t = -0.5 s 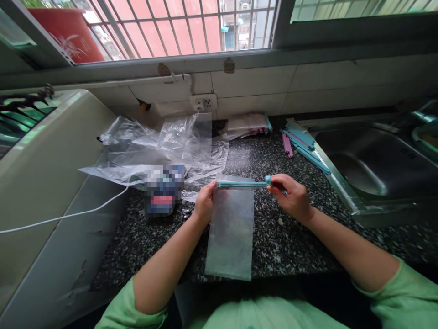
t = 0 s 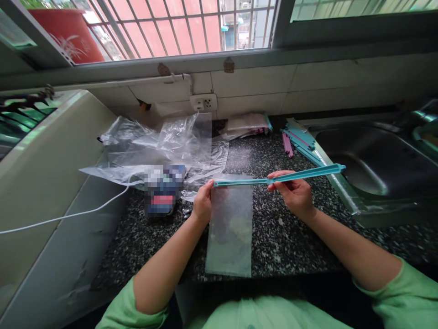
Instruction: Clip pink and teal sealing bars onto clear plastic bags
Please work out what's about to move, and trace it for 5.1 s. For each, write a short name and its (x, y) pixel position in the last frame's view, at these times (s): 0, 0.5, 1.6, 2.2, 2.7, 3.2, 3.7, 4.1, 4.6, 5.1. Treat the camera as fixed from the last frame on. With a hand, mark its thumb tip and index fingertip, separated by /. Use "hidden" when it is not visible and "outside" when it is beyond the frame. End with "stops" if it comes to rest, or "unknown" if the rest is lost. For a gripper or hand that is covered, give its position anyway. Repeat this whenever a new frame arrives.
teal sealing clip: (268, 181) (268, 179) (267, 182) (275, 173) (266, 182) (264, 187) (264, 187) (263, 189) (252, 193) (240, 193)
small clear plastic bag: (230, 227) (229, 226) (230, 227) (237, 223) (240, 223) (238, 222) (238, 222) (239, 223) (241, 225) (244, 226)
left hand: (214, 179)/(218, 186) (212, 176)/(215, 184) (217, 177)/(221, 186) (234, 190)/(232, 184) (233, 187)/(236, 191) (233, 186)/(230, 192) (230, 186)/(230, 193) (232, 187)/(230, 195) (232, 190)/(231, 198) (237, 194)/(233, 201)
right hand: (275, 182)/(273, 178) (273, 179)/(274, 175) (264, 185)/(265, 180) (273, 174)/(276, 170) (264, 183)/(266, 180) (261, 190)/(262, 186) (267, 190)/(268, 185) (269, 192)/(267, 185) (269, 197)/(263, 194) (267, 194)/(257, 190)

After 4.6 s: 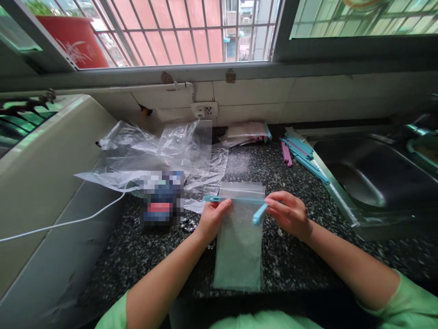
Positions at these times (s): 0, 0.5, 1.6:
teal sealing clip: (252, 203) (239, 203) (238, 196)
left hand: (232, 200)/(230, 208) (237, 204)/(232, 210) (226, 194)/(226, 196)
right hand: (269, 207)/(263, 205) (267, 204)/(257, 200) (265, 203)/(257, 195)

